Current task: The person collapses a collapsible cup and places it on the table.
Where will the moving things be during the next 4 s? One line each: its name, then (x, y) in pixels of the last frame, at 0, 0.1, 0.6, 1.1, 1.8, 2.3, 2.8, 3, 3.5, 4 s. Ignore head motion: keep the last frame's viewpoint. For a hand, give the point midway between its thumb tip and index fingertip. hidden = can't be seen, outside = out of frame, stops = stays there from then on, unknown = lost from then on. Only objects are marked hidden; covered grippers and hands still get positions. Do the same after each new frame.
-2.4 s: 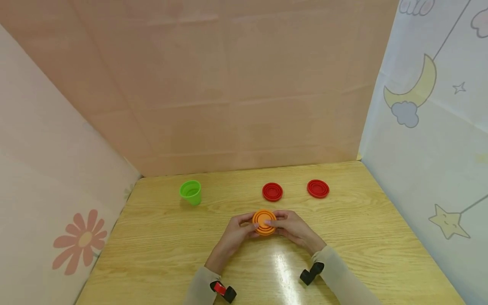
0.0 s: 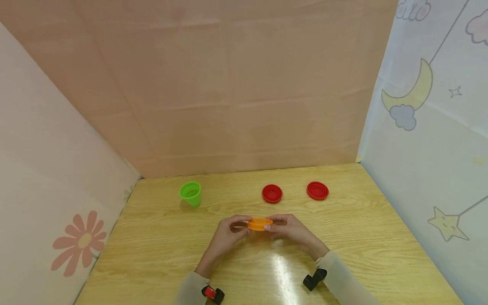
orange collapsible cup: (259, 224) (259, 224) (259, 223) (259, 224) (257, 224) (250, 219) (242, 209) (238, 204) (234, 197) (231, 197)
left hand: (255, 227) (256, 227) (255, 225) (254, 225) (251, 226) (244, 220) (235, 210) (232, 206) (227, 199) (226, 197)
right hand: (268, 227) (268, 227) (270, 223) (271, 223) (271, 225) (264, 220) (255, 209) (251, 205) (245, 198) (242, 198)

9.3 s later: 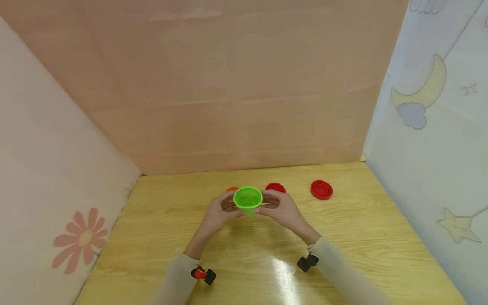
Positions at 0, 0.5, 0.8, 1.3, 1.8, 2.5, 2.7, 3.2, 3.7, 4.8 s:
green collapsible cup: (248, 201) (263, 214) (265, 217) (265, 219) (266, 227) (269, 228) (269, 229) (268, 230) (265, 223) (265, 224)
left hand: (247, 205) (263, 217) (266, 221) (266, 222) (267, 224) (263, 221) stops
right hand: (258, 204) (274, 218) (277, 221) (276, 222) (279, 221) (281, 222) (280, 224) (279, 225) (279, 218) (276, 223)

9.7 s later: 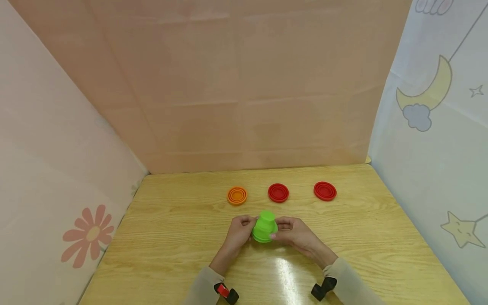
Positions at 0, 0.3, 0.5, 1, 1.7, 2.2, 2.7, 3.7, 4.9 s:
right hand: (275, 232) (279, 230) (278, 229) (276, 231) (275, 232) (275, 232) (277, 230) (281, 223) (279, 224)

